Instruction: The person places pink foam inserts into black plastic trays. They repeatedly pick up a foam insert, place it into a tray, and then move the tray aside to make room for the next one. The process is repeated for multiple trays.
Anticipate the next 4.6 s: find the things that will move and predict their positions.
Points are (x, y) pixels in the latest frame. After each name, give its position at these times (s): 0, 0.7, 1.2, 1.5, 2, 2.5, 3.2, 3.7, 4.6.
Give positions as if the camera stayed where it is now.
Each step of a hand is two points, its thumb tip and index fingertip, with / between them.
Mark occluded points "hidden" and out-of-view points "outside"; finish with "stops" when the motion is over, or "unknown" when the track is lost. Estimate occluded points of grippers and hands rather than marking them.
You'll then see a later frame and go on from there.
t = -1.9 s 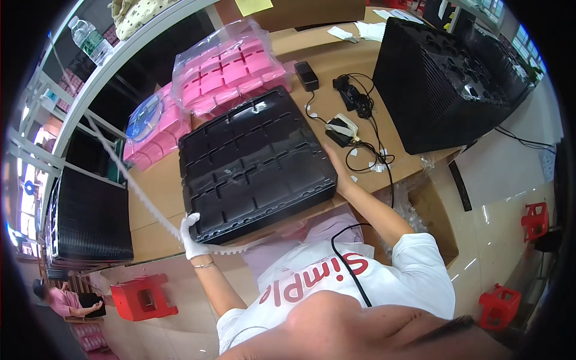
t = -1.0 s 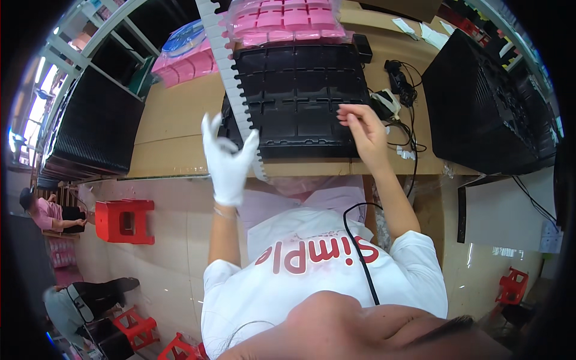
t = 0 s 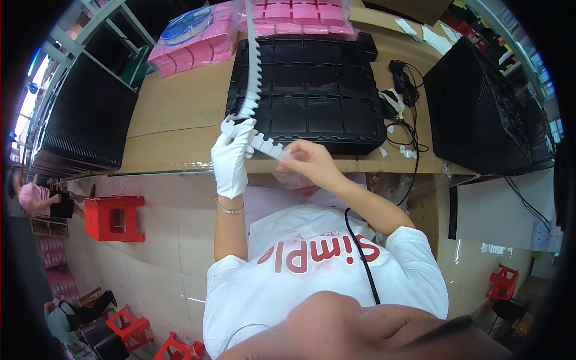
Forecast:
white notched strip of adhesive tabs: (254, 76) (201, 74) (263, 66) (256, 63) (230, 66) (235, 74) (245, 76) (223, 74) (236, 52)
small white adhesive tab: hidden (264, 77) (254, 55) (254, 55) hidden hidden hidden hidden hidden
small white adhesive tab: hidden hidden hidden hidden hidden (238, 141) (249, 130) (276, 126) hidden
left hand: (249, 126)/(249, 120) (214, 127)/(215, 124) (235, 122)/(235, 118) (234, 118)/(236, 118) (229, 115)/(233, 113) (204, 125)/(206, 122) (218, 131)/(221, 130) (224, 123)/(227, 121) (256, 108)/(257, 108)
right hand: (282, 162)/(282, 157) (268, 74)/(269, 73) (256, 53)/(257, 51) (256, 52)/(259, 50) (272, 78)/(266, 84) (248, 146)/(250, 140) (252, 125)/(254, 122) (264, 122)/(254, 124) (349, 57)/(354, 56)

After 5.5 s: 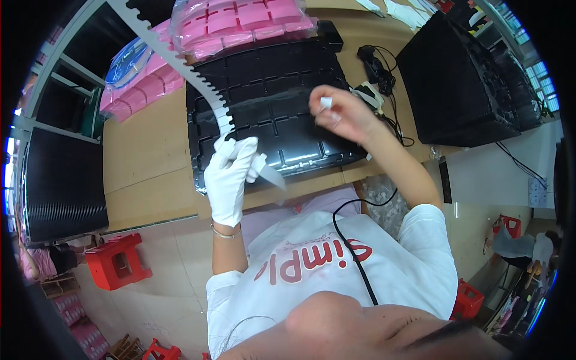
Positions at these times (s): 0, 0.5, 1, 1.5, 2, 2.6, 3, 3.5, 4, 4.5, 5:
white notched strip of adhesive tabs: (203, 86) (244, 82) (225, 88) (221, 84) (236, 132) (200, 105) stops
pink foam insert: hidden hidden hidden hidden hidden hidden (237, 18) (234, 17) (233, 4) (243, 28) (268, 95)
clear plastic bag: (239, 20) (239, 20) (239, 20) (239, 20) (239, 20) (239, 20) (239, 1) (238, 2) outside (242, 14) (242, 14)
small white adhesive tab: hidden (302, 173) (339, 133) (415, 154) hidden hidden hidden hidden hidden hidden hidden
left hand: (251, 145)/(251, 140) (284, 145)/(285, 143) (285, 144)/(283, 144) (286, 164)/(282, 165) (276, 225)/(274, 212) (183, 72)/(186, 65) (251, 55)/(246, 50) (251, 51)/(247, 47) (248, 36)/(238, 31) (190, 47)/(202, 41) (211, 139)/(200, 135)
right hand: (327, 93)/(315, 99) (314, 179)/(314, 174) (342, 132)/(346, 128) (405, 155)/(407, 151) (419, 199)/(419, 195) (312, 27)/(308, 22) (254, 26)/(254, 21) (243, 3)/(245, 2) outside (305, 15)/(301, 18) (338, 119)/(343, 99)

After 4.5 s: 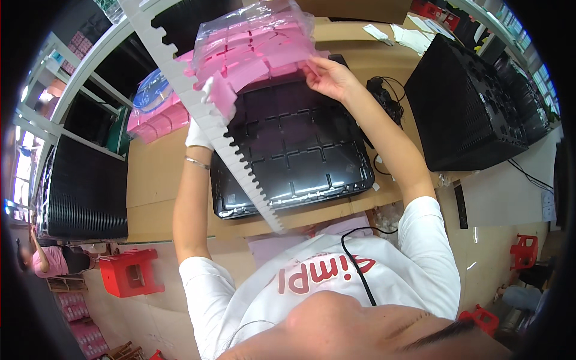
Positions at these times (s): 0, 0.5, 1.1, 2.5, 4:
black plastic tray: (288, 140) (288, 140) (288, 140) (286, 142) (153, 184)
pink foam insert: (256, 67) (281, 133) (284, 140) (285, 142) (153, 184)
left hand: (210, 85)/(221, 79) (230, 169)/(220, 165) (231, 178)/(212, 164) (229, 205)/(234, 197) (121, 230)/(121, 229)
right hand: (312, 53)/(309, 55) (344, 152)/(350, 133) (348, 159)/(352, 144) (363, 182)/(355, 171) (406, 155)/(398, 134)

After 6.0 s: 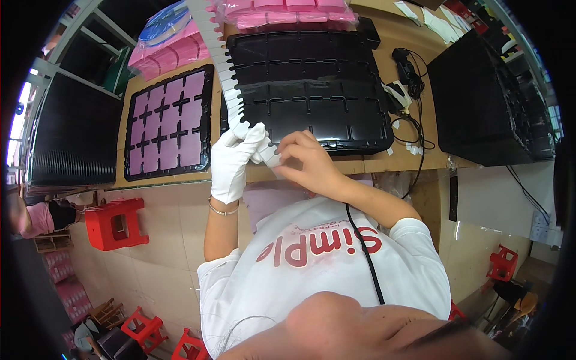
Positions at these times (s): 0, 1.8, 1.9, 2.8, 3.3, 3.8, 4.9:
white notched strip of adhesive tabs: (227, 81) (201, 65) (202, 65) (232, 72) (233, 49) (234, 48) (195, 92)
small white adhesive tab: (273, 161) (250, 49) (250, 49) hidden hidden hidden hidden
small white adhesive tab: hidden hidden hidden (272, 148) (324, 86) (347, 47) hidden
left hand: (259, 129)/(259, 128) (244, 126)/(244, 127) (244, 126)/(244, 126) (246, 120)/(247, 124) (262, 113)/(261, 117) (268, 121)/(264, 122) (233, 133)/(234, 136)
right hand: (281, 166)/(281, 156) (250, 48)/(252, 45) (250, 49)/(252, 46) (280, 156)/(281, 148) (333, 86)/(333, 82) (348, 44)/(351, 43) (264, 164)/(267, 157)

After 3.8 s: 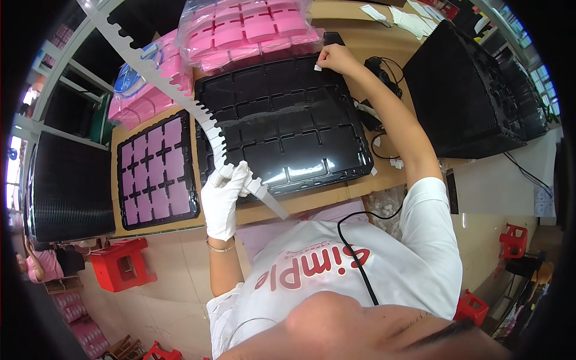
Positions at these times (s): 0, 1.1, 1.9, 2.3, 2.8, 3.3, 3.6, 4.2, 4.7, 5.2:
white notched strip of adhesive tabs: (193, 108) (162, 167) (154, 167) (156, 167) (196, 138) (229, 105) (230, 106) (257, 127) (202, 153) (177, 118)
small white adhesive tab: hidden (237, 206) (229, 176) (251, 185) hidden hidden hidden hidden hidden hidden
small white adhesive tab: hidden hidden hidden hidden (267, 199) (341, 147) (340, 147) hidden hidden hidden
left hand: (243, 168)/(240, 168) (211, 186)/(213, 187) (203, 187)/(206, 190) (214, 186)/(215, 185) (250, 176)/(246, 173) (277, 166)/(274, 173) (275, 165)/(273, 171) (293, 210)/(288, 201) (249, 220)/(240, 200) (209, 91)/(203, 94)
right hand: (318, 64)/(321, 62) (245, 212)/(247, 204) (231, 173)/(232, 167) (241, 180)/(235, 182) (276, 201)/(276, 197) (345, 145)/(350, 141) (343, 143)/(347, 139) (434, 207)/(432, 207) (439, 211)/(439, 213) (349, 53)/(345, 44)

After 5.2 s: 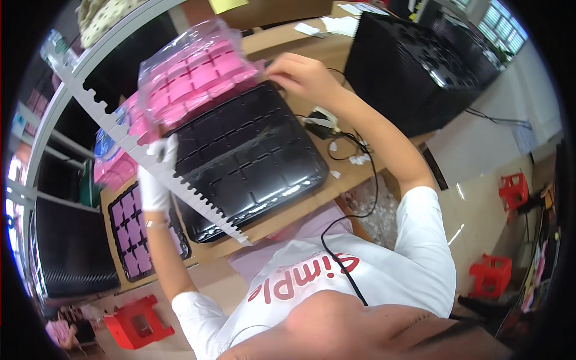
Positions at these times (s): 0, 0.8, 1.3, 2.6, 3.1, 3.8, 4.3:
pink foam insert: hidden (192, 80) (191, 82) (238, 156) (241, 157) (234, 156) (235, 158)
clear plastic bag: (193, 70) (189, 68) (186, 58) (195, 81) stops
left hand: (173, 143)/(169, 146) (215, 109)/(211, 105) (138, 116)/(165, 102) (188, 200)/(161, 188) (189, 146)/(184, 136) (198, 225)/(194, 219) (195, 209)/(176, 211)
right hand: (276, 78)/(270, 72) (194, 58)/(195, 55) (235, 48)/(237, 46) (308, 147)/(315, 132) (264, 105)/(262, 95) (319, 173)/(310, 166) (312, 164)/(300, 145)

